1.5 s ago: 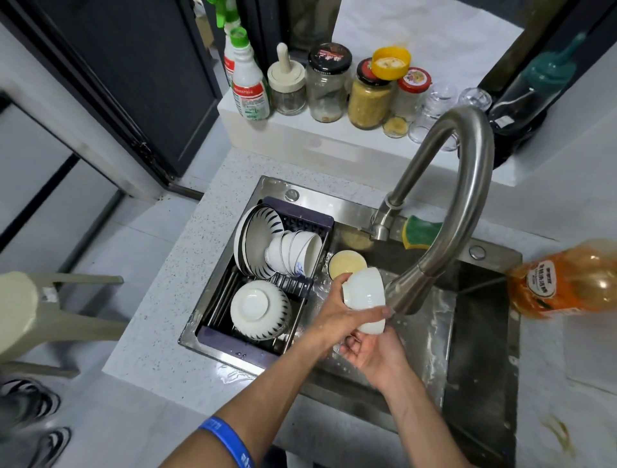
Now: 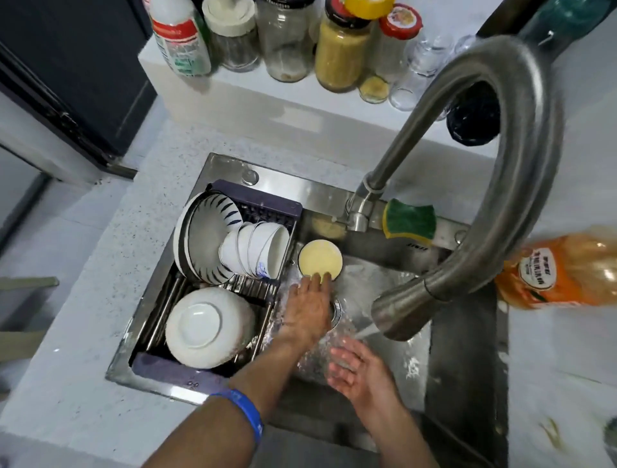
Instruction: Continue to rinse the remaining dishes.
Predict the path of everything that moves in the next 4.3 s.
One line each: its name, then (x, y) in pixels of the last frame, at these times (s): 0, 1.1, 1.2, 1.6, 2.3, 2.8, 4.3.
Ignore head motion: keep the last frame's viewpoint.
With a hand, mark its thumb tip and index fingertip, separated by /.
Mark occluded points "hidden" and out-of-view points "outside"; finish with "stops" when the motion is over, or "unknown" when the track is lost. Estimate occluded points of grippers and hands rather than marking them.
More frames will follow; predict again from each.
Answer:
small white bowl with dark rim: (320, 260) (330, 315) (340, 320) (357, 329) (343, 321) (372, 335) (379, 359)
left hand: (322, 307)/(324, 269) (333, 335)/(334, 333) (342, 339)/(337, 332) (342, 325)/(346, 323) (315, 294)/(337, 312) (349, 292)/(365, 308) (388, 313)/(375, 303)
right hand: (348, 342)/(336, 344) (367, 353)/(368, 343) (366, 350)/(367, 339) (374, 330)/(378, 329) (330, 320)/(356, 306) (352, 370)/(339, 342) (376, 354)/(380, 330)

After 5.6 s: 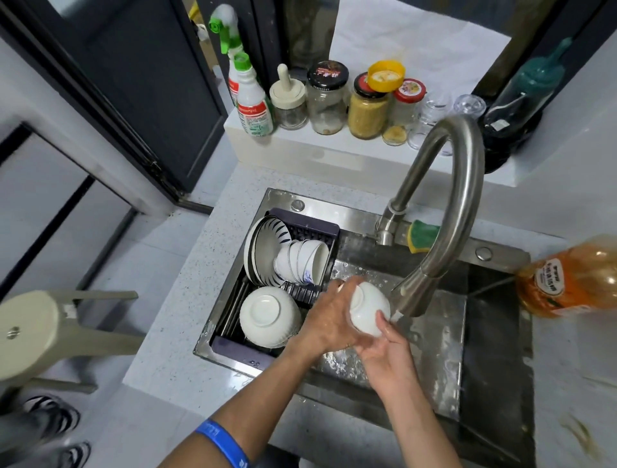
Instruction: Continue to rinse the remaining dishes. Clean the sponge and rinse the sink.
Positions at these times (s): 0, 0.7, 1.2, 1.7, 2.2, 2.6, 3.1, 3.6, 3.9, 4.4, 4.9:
small white bowl with dark rim: (369, 308) (272, 309) (274, 312) (264, 312) stops
green and yellow sponge: (423, 236) (423, 236) (423, 236) (423, 236) (395, 286) (371, 330) (377, 313) (391, 313) (380, 312) (402, 327) (386, 329)
left hand: (374, 346)/(361, 279) (284, 338)/(262, 280) (291, 344)/(261, 277) (362, 325)/(355, 289) (380, 335)/(381, 316) (360, 335)/(361, 322) (368, 320)/(375, 312) (379, 307)/(391, 310) (365, 296)/(387, 304) (395, 307)/(401, 309) (376, 308)/(387, 308)
right hand: (371, 314)/(364, 302) (349, 324)/(342, 318) (363, 328)/(357, 324) (409, 301)/(406, 298) (425, 258)/(430, 245) (366, 346)/(379, 310) (386, 313)/(374, 313) (407, 312)/(396, 304) (373, 316)/(379, 305) (392, 341)/(412, 314) (392, 319)/(384, 318)

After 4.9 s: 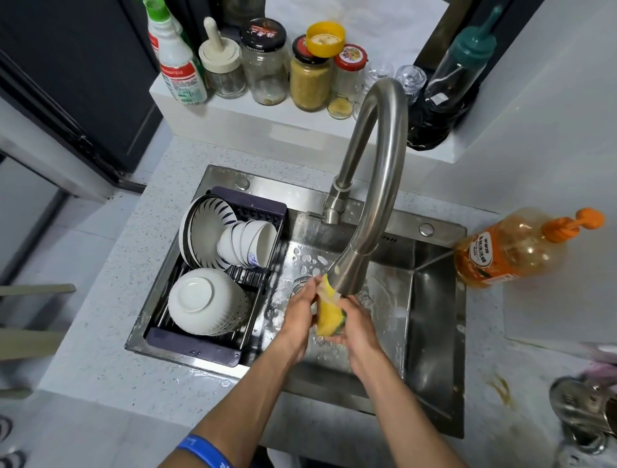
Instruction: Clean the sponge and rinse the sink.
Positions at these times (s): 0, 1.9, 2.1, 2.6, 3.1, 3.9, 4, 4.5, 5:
green and yellow sponge: (329, 309) (362, 212) stops
steel pull-out faucet spray head: (349, 270) (349, 270) (349, 270) (352, 276) (447, 263) (468, 248) (467, 246) (445, 247) (440, 252)
left hand: (319, 288)/(331, 287) (316, 283)/(325, 291) (307, 265)/(329, 278) (328, 304)/(337, 306) (304, 318)/(311, 319) (296, 321)/(305, 322) (296, 320)/(305, 322) (295, 324)/(302, 325) (293, 325)/(302, 324)
right hand: (336, 298)/(328, 298) (357, 255)/(361, 246) (314, 276)/(309, 283) (336, 269)/(353, 259) (434, 262)/(447, 257) (463, 245)/(479, 230) (463, 241)/(478, 225) (433, 246)/(442, 252) (438, 252)/(448, 254)

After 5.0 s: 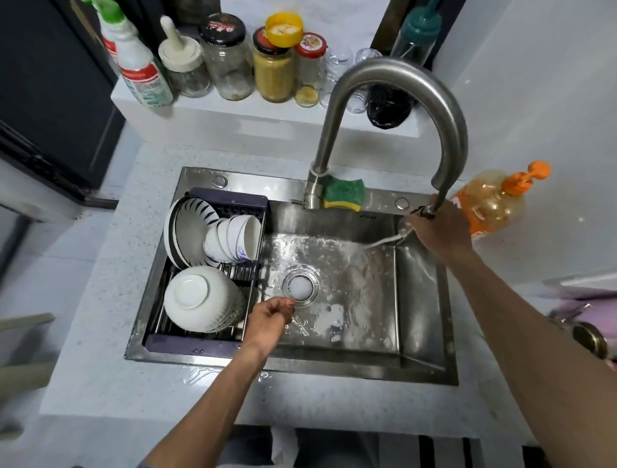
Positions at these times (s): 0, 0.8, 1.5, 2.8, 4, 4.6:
steel pull-out faucet spray head: (416, 218) (405, 193) (388, 222) (288, 287) (391, 291) (333, 281)
left hand: (290, 307)/(299, 305) (284, 312)/(293, 311) (281, 319)/(287, 317) (264, 350)/(274, 342) (268, 352)/(265, 357) (269, 352)/(262, 361)
right hand: (415, 218)/(424, 219) (403, 188)/(410, 193) (385, 216)/(391, 219) (291, 283)/(294, 284) (382, 287)/(384, 284) (335, 276)/(342, 277)

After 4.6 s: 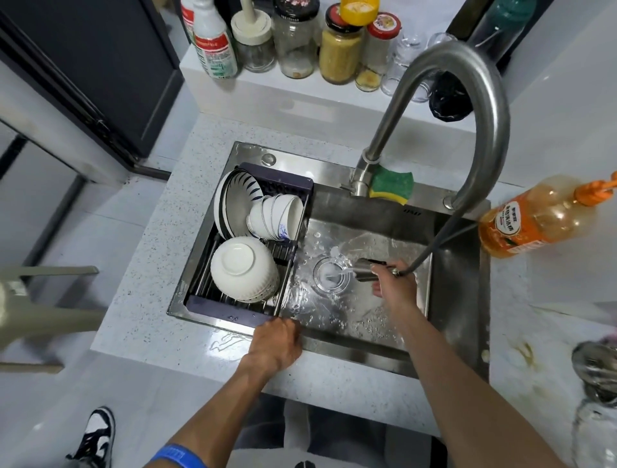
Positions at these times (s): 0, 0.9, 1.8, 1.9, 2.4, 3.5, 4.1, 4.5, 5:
steel pull-out faucet spray head: (373, 270) (359, 249) (348, 279) (341, 280) (337, 285) (340, 271) (345, 264) (338, 279) (355, 247)
left hand: (302, 330)/(293, 337) (300, 329)/(293, 334) (303, 328)/(292, 335) (302, 328)/(291, 334) (322, 299)/(326, 296) (307, 251)/(325, 252) (306, 241)/(331, 249) (307, 245)/(323, 249) (305, 283)/(313, 284)
right hand: (376, 265)/(383, 267) (361, 251)/(366, 251) (350, 278)/(353, 277) (343, 279)/(346, 279) (348, 282)/(350, 282) (351, 273)/(352, 273) (355, 266)/(350, 270) (351, 276)/(344, 282) (358, 244)/(358, 248)

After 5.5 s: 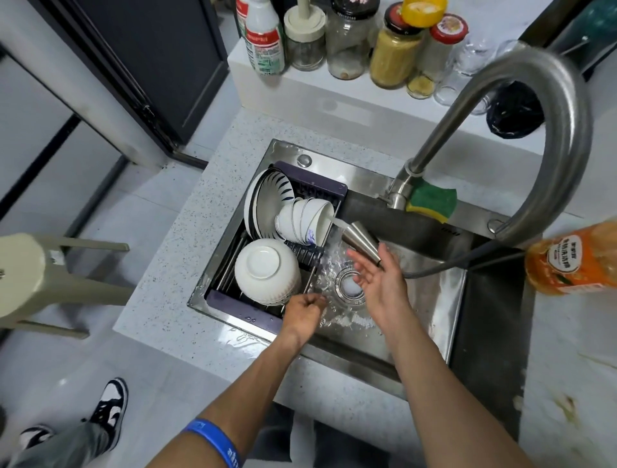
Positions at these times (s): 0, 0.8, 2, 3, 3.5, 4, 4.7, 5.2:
steel pull-out faucet spray head: (363, 242) (402, 256) (453, 314) (385, 295) (405, 293) (371, 287) (369, 280) (384, 268)
left hand: (322, 303)/(329, 304) (323, 328)/(328, 330) (322, 337)/(324, 342) (321, 344)/(317, 358) (309, 356)/(322, 347) (294, 355)/(296, 326) (296, 360)/(290, 328) (296, 357)/(291, 329)
right hand: (379, 247)/(371, 247) (408, 257)/(404, 259) (450, 303)/(456, 310) (395, 293)/(395, 290) (405, 290)/(408, 290) (381, 284)/(384, 286) (381, 280)/(384, 280) (386, 270)/(390, 270)

